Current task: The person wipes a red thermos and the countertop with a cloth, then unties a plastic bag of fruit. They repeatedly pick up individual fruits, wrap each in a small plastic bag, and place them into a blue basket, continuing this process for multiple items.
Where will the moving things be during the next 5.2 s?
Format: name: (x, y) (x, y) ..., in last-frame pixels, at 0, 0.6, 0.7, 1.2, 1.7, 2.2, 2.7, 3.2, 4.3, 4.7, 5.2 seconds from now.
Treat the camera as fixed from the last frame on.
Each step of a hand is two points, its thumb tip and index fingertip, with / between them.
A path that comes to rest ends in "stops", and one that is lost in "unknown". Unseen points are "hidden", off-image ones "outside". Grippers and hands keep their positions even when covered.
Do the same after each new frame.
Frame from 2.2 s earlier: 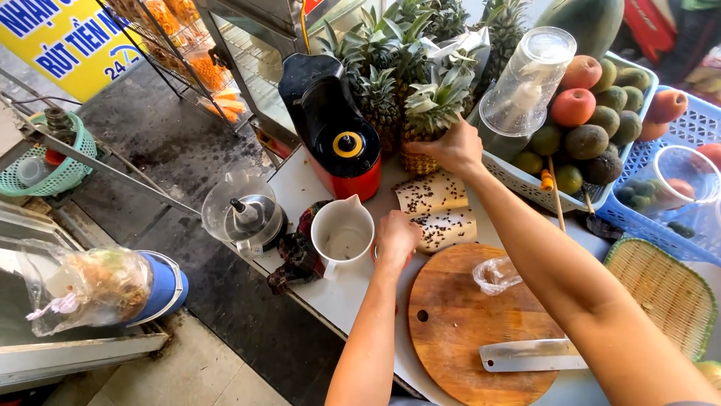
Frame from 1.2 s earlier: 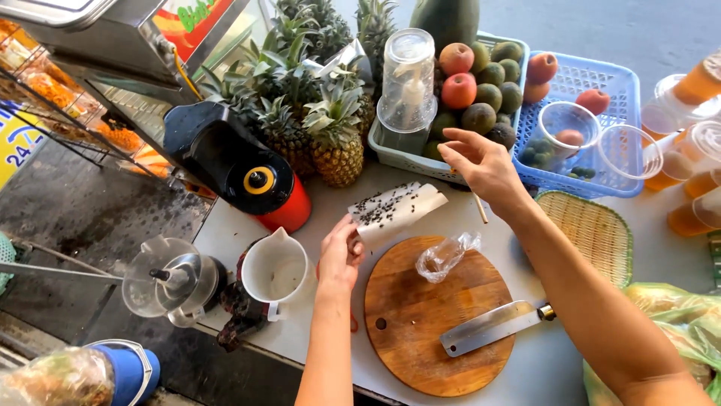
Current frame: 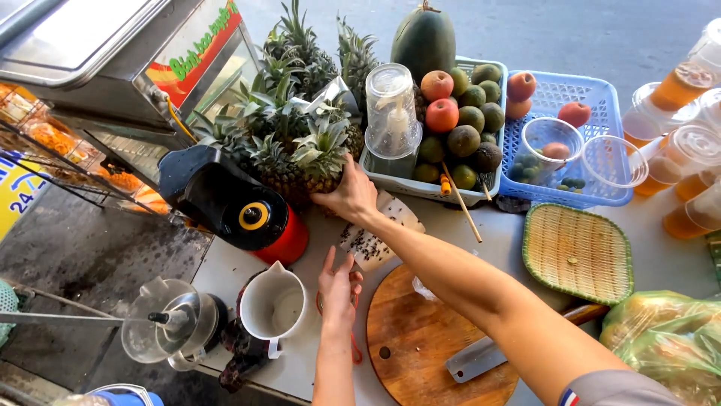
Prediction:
pineapple: (323, 164) (511, 13) (522, 3) (477, 33) (476, 38) (478, 36) (477, 44) stops
red apple: (575, 114) (575, 114) (575, 114) (575, 114) (575, 114) (575, 114) (575, 114) (562, 117) (533, 94) (518, 81) (569, 123)
orange-yellow apple: (520, 86) (520, 86) (520, 86) (520, 86) (520, 86) (520, 86) (520, 86) (520, 86) (522, 78) (487, 83) (537, 123)
crumpled clear plastic wrapper: (425, 288) (425, 288) (425, 288) (425, 288) (425, 288) (425, 288) (425, 288) (423, 298) (438, 278) (443, 270) (443, 279)
left hand: (351, 258)/(336, 245) (361, 264)/(330, 251) (364, 269)/(332, 255) (366, 270)/(346, 253) (368, 268)/(350, 250) (367, 265)/(344, 248) (387, 276)/(362, 256) (402, 316)/(391, 295) (424, 299)/(410, 275) (428, 291)/(415, 266) (424, 300)/(413, 273)
right hand: (315, 198)/(349, 150) (490, 25)/outside (500, 17)/outside (462, 51)/(498, 4) (459, 49)/(496, 2) (462, 55)/outside (571, 89)/(583, 75) (555, 130)/(559, 98) (512, 92)/(528, 66) (489, 91)/(491, 67) (533, 131)/(538, 114)

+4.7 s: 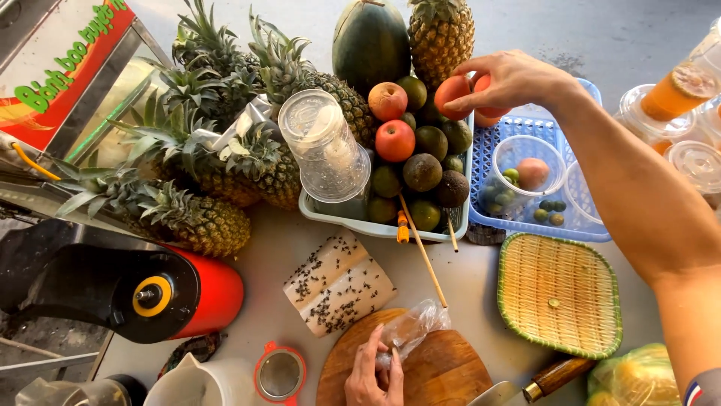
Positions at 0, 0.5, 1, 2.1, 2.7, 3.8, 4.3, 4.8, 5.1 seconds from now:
red apple: (490, 99) (552, 136) (547, 116) (543, 124) stops
orange-yellow apple: (453, 96) (515, 131) (509, 144) (509, 144) (510, 142) (524, 74) (381, 172) (368, 116) (368, 127)
orange apple: (531, 173) (531, 173) (531, 173) (531, 173) (531, 173) (545, 121) (393, 210) (352, 236) (337, 279)
crumpled clear plastic wrapper: (410, 329) (412, 332) (407, 337) (409, 337) (411, 330) (408, 328) (405, 326) (398, 320) (398, 320)
left hand: (394, 356)/(377, 325) (391, 360)/(377, 327) (385, 363)/(376, 340) (388, 362)/(383, 344) (392, 360)/(388, 341) (398, 359)/(384, 327) (401, 368)/(383, 332) (382, 345)/(344, 312) (363, 275)/(318, 247)
right hand: (456, 109)/(458, 74) (511, 142)/(515, 120) (536, 138)/(541, 106) (526, 125)/(533, 112) (544, 172)/(505, 169) (530, 118)/(515, 60) (378, 206)/(378, 155) (354, 124)/(369, 93) (371, 123)/(378, 108)

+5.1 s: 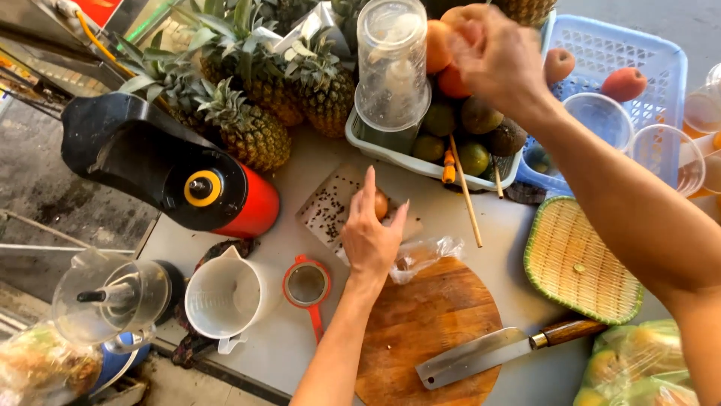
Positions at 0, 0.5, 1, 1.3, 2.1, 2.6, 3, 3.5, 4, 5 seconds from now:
orange-red apple: (558, 64) (558, 64) (558, 64) (558, 64) (558, 64) (558, 64) (558, 64) (557, 61) (575, 29) (519, 49)
orange apple: (376, 205) (362, 203) (347, 170) (348, 165) (414, 164) (458, 142) stops
left hand: (404, 205)/(367, 168) (326, 254)/(325, 260) (331, 248)/(340, 260) (318, 246)/(330, 252) (321, 244)/(329, 240) (363, 266)/(357, 248) (389, 272)/(391, 262) (394, 276)/(388, 263) (394, 281)/(388, 266) (388, 284)/(384, 262)
right hand: (450, 41)/(459, 27) (357, 223)/(352, 181) (337, 172)/(342, 159) (335, 160)/(333, 147) (407, 162)/(392, 150) (441, 171)/(456, 117) (489, 119)/(507, 88) (548, 82)/(559, 41) (570, 49)/(582, 15) outside

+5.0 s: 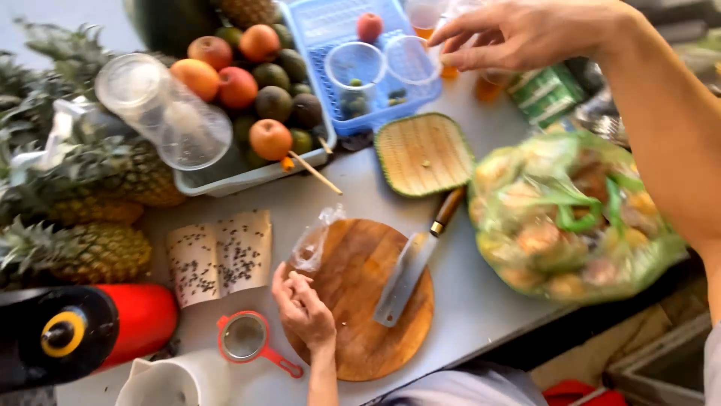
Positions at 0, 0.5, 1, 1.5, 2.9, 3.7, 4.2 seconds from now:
pink-red apple: hidden hidden (577, 252) (506, 262) (398, 268) (372, 287) (384, 261)
small clear plastic bag: hidden hidden (557, 238) (485, 240) (400, 246) (402, 241) hidden
green plastic bag of fruit: (569, 217) (570, 213) (544, 200) stops
left hand: (301, 277)/(288, 263) (498, 281)/(495, 273) (531, 244)/(513, 203) (480, 249)/(480, 229) (385, 260)/(382, 246) (360, 296)/(378, 251) (354, 257)/(369, 226)
right hand: (451, 63)/(431, 44) (583, 243)/(575, 227) (570, 279)/(579, 224) (527, 257)/(521, 237) (408, 235)/(402, 229) (412, 212)/(397, 194) (392, 271)/(377, 228)

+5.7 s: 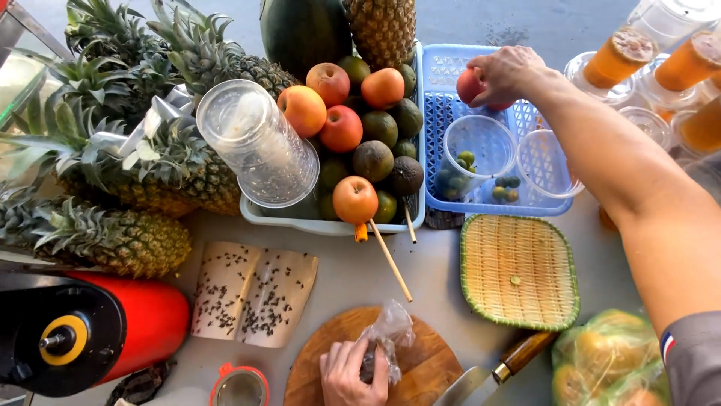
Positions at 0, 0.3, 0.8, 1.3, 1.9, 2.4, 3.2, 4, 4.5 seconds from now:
pink-red apple: hidden hidden hidden hidden hidden outside outside (422, 386) outside
crumpled clear plastic wrapper: (393, 323) (391, 327) (402, 337) hidden hidden hidden hidden hidden hidden
small clear plastic bag: (379, 352) (378, 358) (379, 358) (401, 395) (383, 391) stops
green plastic bag of fruit: (608, 363) (608, 363) (608, 363) (622, 394) (635, 374) (636, 387) (638, 397) stops
left hand: (381, 351)/(369, 334) (379, 355)/(365, 337) (378, 367)/(376, 351) (396, 405)/(375, 368) outside outside/(663, 399) (441, 388)/(478, 388) outside/(423, 371) outside
right hand: (471, 109)/(471, 67) (471, 109)/(467, 77) (534, 97)/(531, 66) outside outside outside outside outside outside/(508, 386)

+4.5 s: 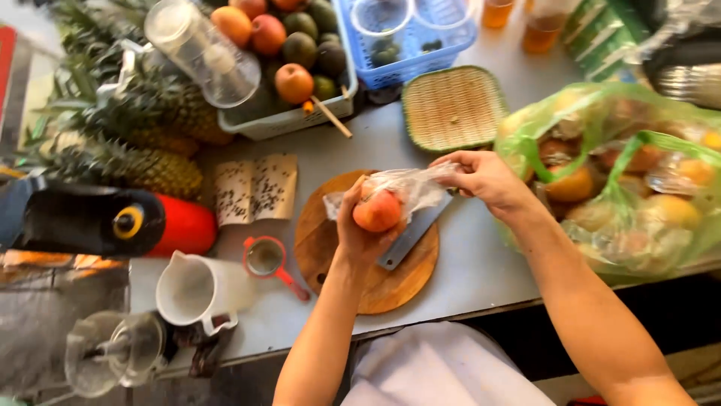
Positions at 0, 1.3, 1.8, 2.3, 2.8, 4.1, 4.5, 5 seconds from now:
pink-red apple: (377, 211) outside outside outside outside outside hidden hidden
yellowish apple in clear wrap: hidden hidden hidden hidden hidden (434, 185) (395, 188) (390, 191)
small clear plastic bag: (337, 204) (349, 199) (358, 218) (346, 208) (346, 208) (329, 217) stops
small clear plastic bag: (412, 187) (379, 197) (387, 213) (383, 211) (365, 210) stops
left hand: (355, 184)/(386, 185) (350, 198)/(348, 190) (366, 222)/(361, 211) (353, 205)/(343, 198) (353, 205)/(348, 193) (414, 163)/(431, 156) (413, 183)/(396, 169) (395, 185)/(388, 167)
right hand: (442, 176)/(434, 166) outside (361, 1)/outside outside (565, 122)/(566, 121) (466, 149)/(461, 141) (420, 183)/(422, 175) (431, 163)/(436, 156)

